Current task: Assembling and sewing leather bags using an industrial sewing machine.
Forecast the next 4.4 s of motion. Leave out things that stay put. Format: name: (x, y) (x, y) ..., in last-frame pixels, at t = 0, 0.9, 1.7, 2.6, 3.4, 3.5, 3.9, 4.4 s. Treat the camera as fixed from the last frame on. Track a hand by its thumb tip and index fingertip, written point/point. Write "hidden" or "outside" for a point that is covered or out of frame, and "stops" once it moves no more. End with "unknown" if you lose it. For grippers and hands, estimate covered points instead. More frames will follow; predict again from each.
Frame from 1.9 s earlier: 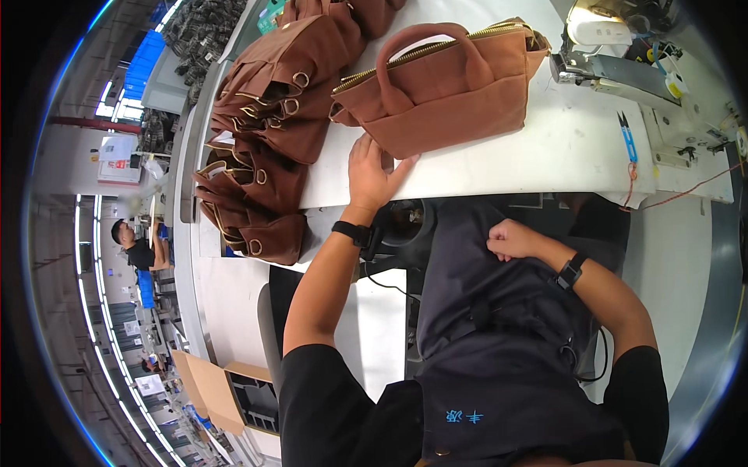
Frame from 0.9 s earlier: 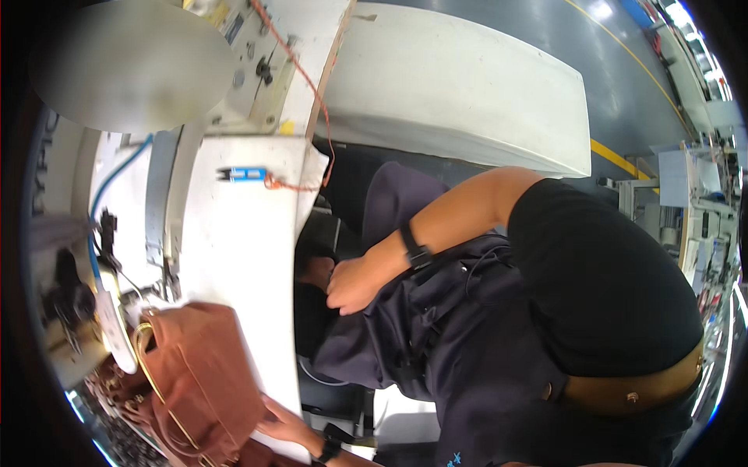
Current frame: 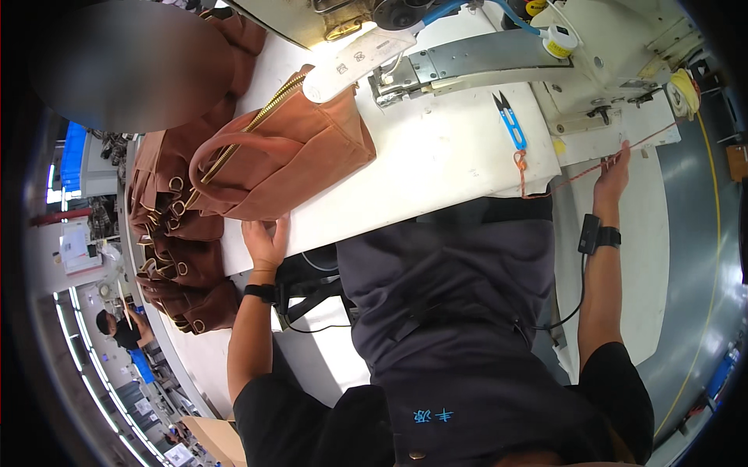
brown leather handbag with gold zipper: (286, 152) (286, 152) (297, 174) (259, 183) (268, 204) (269, 203) (279, 195) (269, 210)
left hand: (285, 216)/(269, 206) (219, 232)/(193, 220) (243, 215)/(256, 197) (225, 108)/(231, 113) (228, 148)/(248, 113) (228, 149)/(246, 113) (283, 136)/(292, 123) (287, 138)/(284, 130)
right hand: (626, 145)/(619, 142) (639, 227)/(636, 216) (342, 223)/(337, 188) (316, 233)/(323, 222) (334, 236)/(328, 236) (335, 237)/(328, 236) (329, 234)/(318, 228) (319, 249)/(303, 232)

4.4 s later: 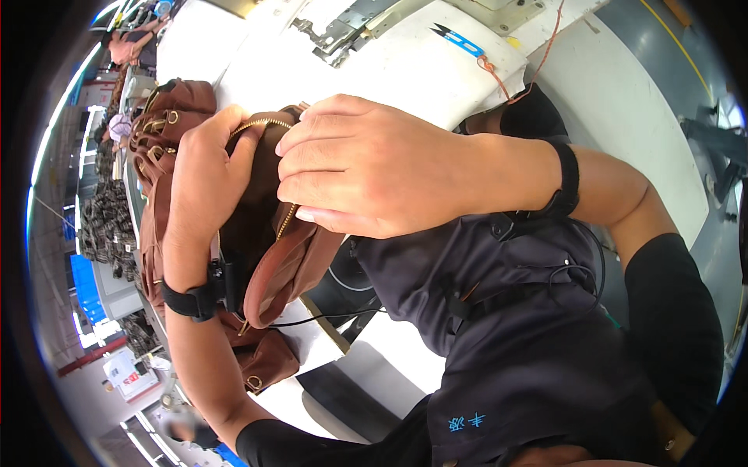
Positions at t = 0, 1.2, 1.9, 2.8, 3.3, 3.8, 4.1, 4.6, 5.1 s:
brown leather handbag with gold zipper: (275, 228) (285, 215) (304, 210) (321, 202) (297, 211) (299, 214) (297, 209) (311, 205) (327, 200)
left hand: (256, 129)/(253, 127) (254, 135)/(258, 119) (263, 142)/(261, 136) (284, 147)/(274, 145) (268, 145)/(265, 133) (263, 137)/(268, 130) (265, 136)/(266, 131) (278, 141)/(280, 122) (289, 135)/(285, 140)
right hand: (325, 211)/(299, 194) (285, 117)/(282, 117) (294, 118)/(284, 111) (305, 118)/(298, 114) (296, 118)/(292, 113) (293, 121)/(300, 114) (299, 119)/(305, 106) (312, 117)/(317, 118) (332, 110)/(338, 105)

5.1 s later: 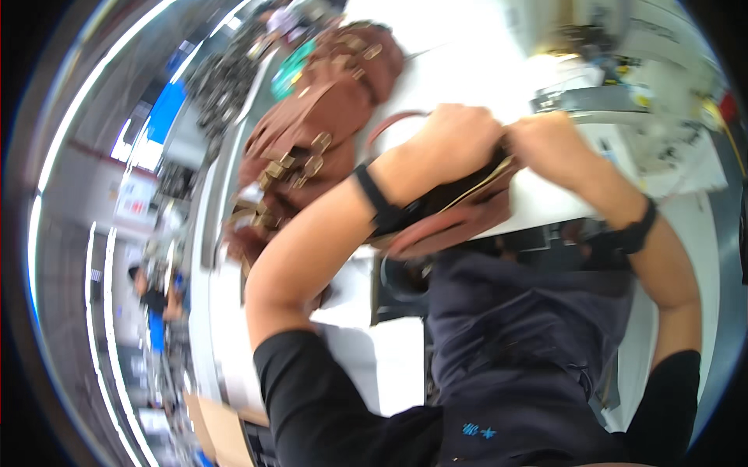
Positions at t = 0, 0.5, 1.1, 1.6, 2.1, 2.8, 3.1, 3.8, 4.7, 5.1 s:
brown leather handbag with gold zipper: (450, 204) (450, 209) (451, 210) (466, 206) (478, 222) (487, 130) (488, 131) (496, 128) (500, 127) (484, 107)
left hand: (486, 141)/(478, 142) (496, 141)/(493, 137) (495, 134)/(490, 129) (469, 170)/(466, 152) (443, 232)/(439, 225) (435, 168)/(443, 151) (432, 153)/(462, 148) (446, 124)/(459, 111) (448, 126)/(469, 110) (453, 78)/(462, 68)
right hand: (519, 148)/(523, 148) (527, 134)/(525, 129) (522, 127)/(516, 123) (510, 153)/(512, 147) (512, 163)/(514, 156) (501, 149)/(503, 134) (517, 157)/(523, 137) (502, 178)/(509, 178) (523, 169)/(524, 174) (571, 134)/(571, 138)

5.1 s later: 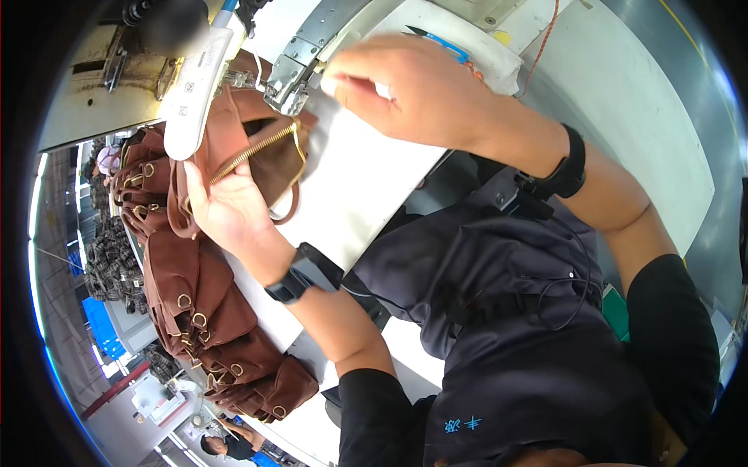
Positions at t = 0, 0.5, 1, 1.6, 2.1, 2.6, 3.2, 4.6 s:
brown leather handbag with gold zipper: (243, 142) (240, 131) (235, 127) stops
curved metal bobbin cover cap: (284, 98) (284, 98) (281, 101) (305, 177) (334, 186) stops
small metal bobbin case: hidden hidden hidden hidden hidden hidden (278, 107) (359, 139)
left hand: (186, 164)/(193, 132) (238, 141)/(270, 123) (309, 95)/(280, 82) (330, 180)/(309, 158) (300, 132)/(279, 116) (289, 114)/(279, 105) (282, 116)/(273, 109) (378, 137)/(352, 121)
right hand: (334, 91)/(346, 87) (364, 166)/(364, 159) (368, 148)/(368, 144) (372, 148)/(374, 147) (370, 148)/(375, 147) (367, 159)/(373, 157) (366, 159)/(375, 158) (366, 128)/(356, 127)

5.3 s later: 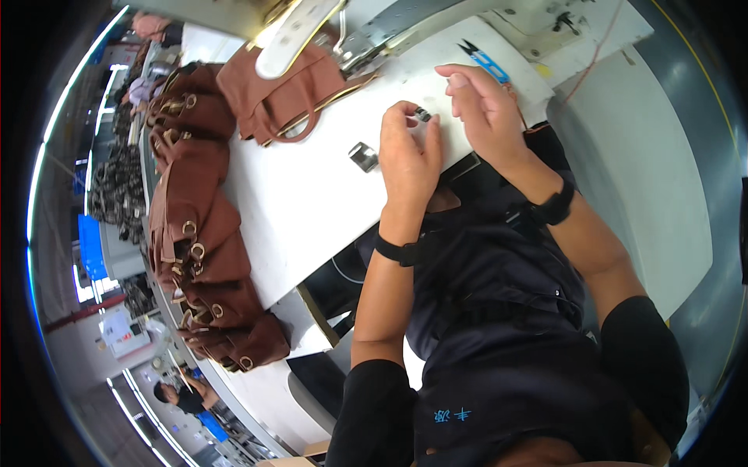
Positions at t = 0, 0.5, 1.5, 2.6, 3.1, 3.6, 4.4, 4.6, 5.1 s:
small metal bobbin case: (422, 116) (418, 122) (422, 135) (429, 131) (429, 131) (430, 131) (406, 131) (392, 137) (567, 127)
left hand: (433, 121)/(412, 110) (427, 127)/(414, 113) (429, 139)/(422, 117) (439, 132)/(430, 108) unknown
right hand: (459, 81)/(442, 75) (635, 38)/(621, 38) outside outside outside outside outside outside outside

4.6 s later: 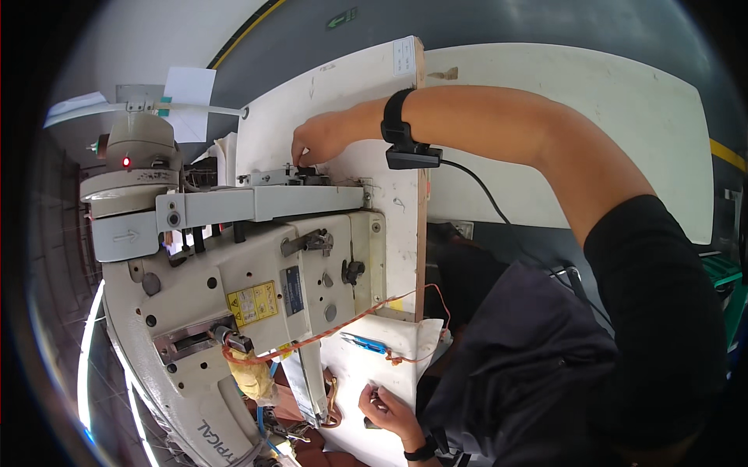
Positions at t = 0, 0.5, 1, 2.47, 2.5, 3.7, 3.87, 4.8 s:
small metal bobbin case: (375, 396) (424, 389) (404, 189) hidden hidden hidden hidden hidden
left hand: (380, 392)/(368, 389) (420, 390)/(417, 369) (387, 176)/(395, 161) (361, 155)/(372, 148) (362, 155)/(371, 148) (364, 150)/(374, 145) (364, 149)/(375, 145) (376, 137)/(374, 131)
right hand: (304, 162)/(299, 166) (299, 158)/(301, 155) (296, 167)/(299, 162) (277, 181)/(286, 169) (276, 177)/(282, 167) (289, 161)/(295, 158) (297, 163)/(302, 162) (407, 189)/(413, 175)

